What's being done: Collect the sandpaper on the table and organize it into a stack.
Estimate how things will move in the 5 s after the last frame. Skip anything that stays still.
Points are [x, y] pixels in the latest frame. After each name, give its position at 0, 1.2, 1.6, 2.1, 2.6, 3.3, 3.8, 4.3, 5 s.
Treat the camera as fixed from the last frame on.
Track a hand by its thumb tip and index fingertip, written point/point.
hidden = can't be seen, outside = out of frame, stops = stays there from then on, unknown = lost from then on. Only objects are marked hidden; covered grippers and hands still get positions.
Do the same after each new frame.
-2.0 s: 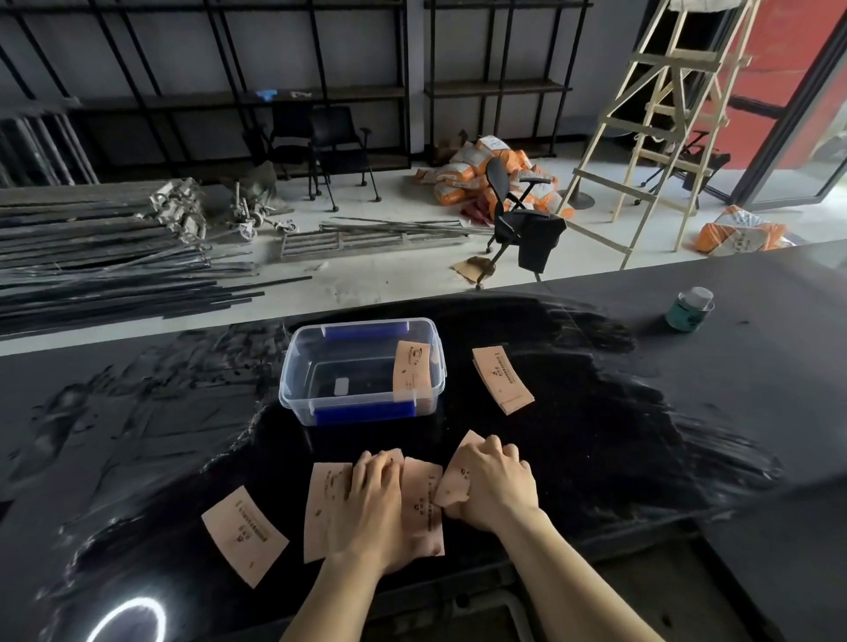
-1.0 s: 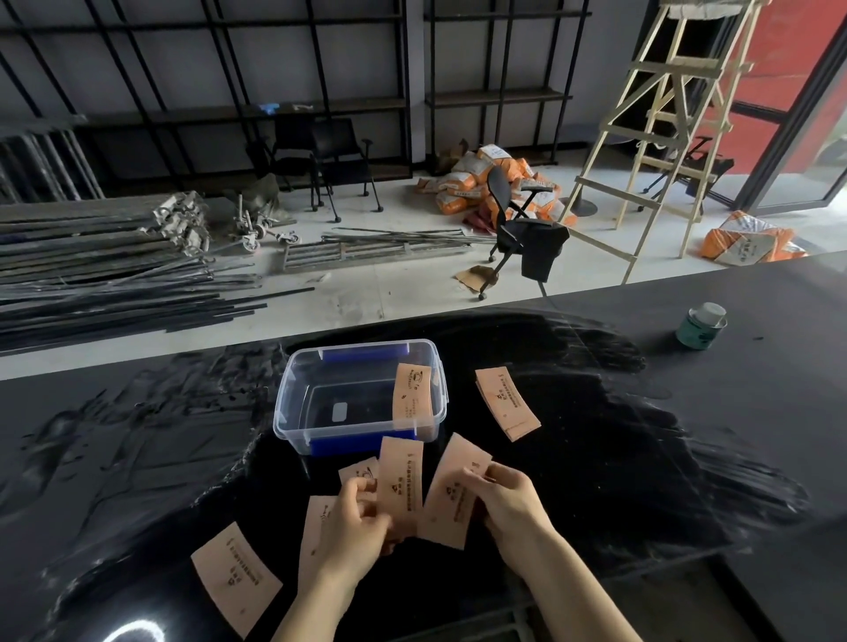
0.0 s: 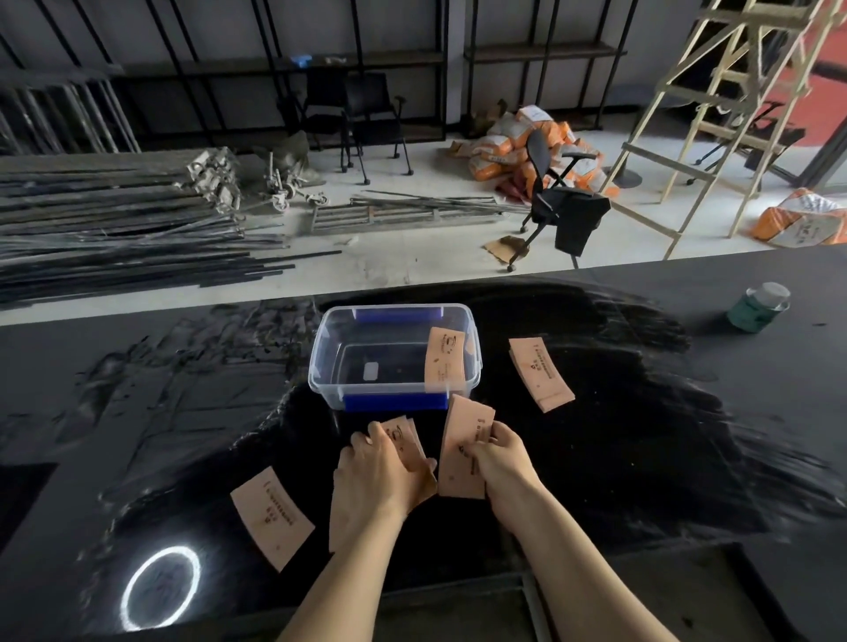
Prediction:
brown sandpaper piece: [464, 447] [452, 450] [458, 459] [438, 462] [423, 468] [396, 474] [389, 476] [390, 468] [519, 423]
brown sandpaper piece: [402, 446] [431, 443] hidden hidden hidden hidden hidden hidden hidden
brown sandpaper piece: [414, 442] [414, 442] [396, 450] [412, 445] hidden hidden hidden hidden hidden
brown sandpaper piece: [336, 519] [336, 519] [336, 519] [336, 519] [364, 498] hidden hidden hidden hidden
brown sandpaper piece: [273, 518] [273, 518] [273, 518] [273, 518] [273, 518] [288, 511] [299, 506] [362, 464] hidden
left hand: [437, 457]/[380, 435] [427, 448]/[428, 455] [406, 476]/[372, 433] [401, 468]/[411, 437] [372, 498]/[344, 443] [309, 484]/[261, 467] [303, 485]/[275, 450] [364, 442]/[366, 431] [518, 422]/[497, 407]
right hand: [467, 449]/[465, 431] [452, 461]/[442, 450] [464, 458]/[458, 445] [441, 459]/[435, 449] [429, 461]/[423, 454] [405, 469]/[394, 463] [398, 469]/[384, 463] [398, 466]/[384, 454] [529, 415]/[522, 409]

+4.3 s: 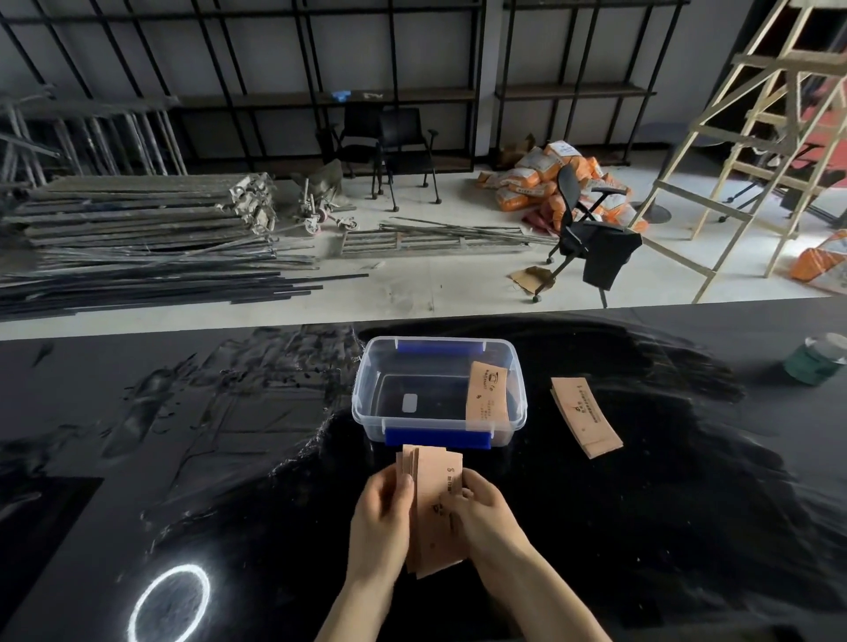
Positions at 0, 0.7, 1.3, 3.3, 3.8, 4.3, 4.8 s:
brown sandpaper piece: [434, 510] [569, 470] [583, 410] [449, 478] [448, 476] [464, 471] [443, 502]
left hand: [409, 480]/[410, 468] [568, 470]/[544, 451] [584, 406]/[549, 398] [417, 448]/[444, 457] [423, 448]/[446, 464] [455, 520]/[447, 466] [427, 526]/[449, 474]
right hand: [442, 507]/[428, 494] [579, 462]/[571, 455] [593, 406]/[587, 401] unknown

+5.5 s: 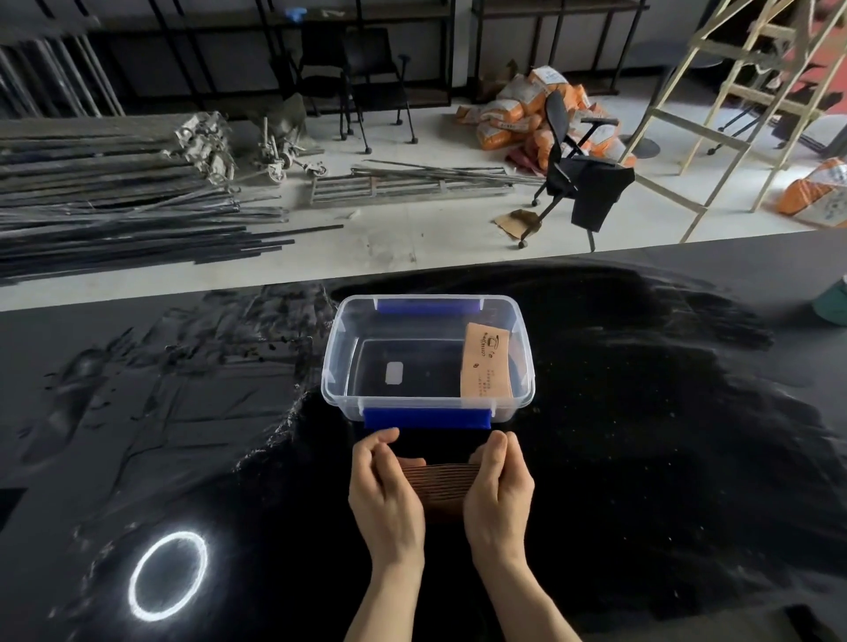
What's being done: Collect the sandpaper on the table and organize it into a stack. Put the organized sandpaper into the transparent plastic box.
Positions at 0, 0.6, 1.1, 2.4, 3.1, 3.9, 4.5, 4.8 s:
clear plastic box with blue clips: [427, 360] [427, 360] [427, 360] [427, 354] [432, 459] [436, 462] [429, 460] [428, 461]
brown sandpaper piece: [441, 486] [442, 481] [441, 489] [497, 414] [485, 405] [433, 454] [457, 458] [457, 458]
brown sandpaper stack with cup logo: [486, 361] [486, 361] [486, 361] [486, 361] [526, 490] [517, 469] [514, 460] [514, 458]
left hand: [377, 444]/[397, 432] [377, 451]/[397, 442] [449, 520]/[452, 444] [429, 391]/[425, 350] [445, 520]/[458, 505] [432, 442]/[418, 434] [448, 439]/[398, 428] [449, 440]/[430, 450]
right hand: [502, 431]/[475, 461] [505, 425]/[477, 452] [505, 424]/[477, 452] [503, 408]/[496, 402] [488, 398]/[485, 394] [518, 408]/[518, 382] [548, 423]/[549, 382] [549, 428]/[548, 385]

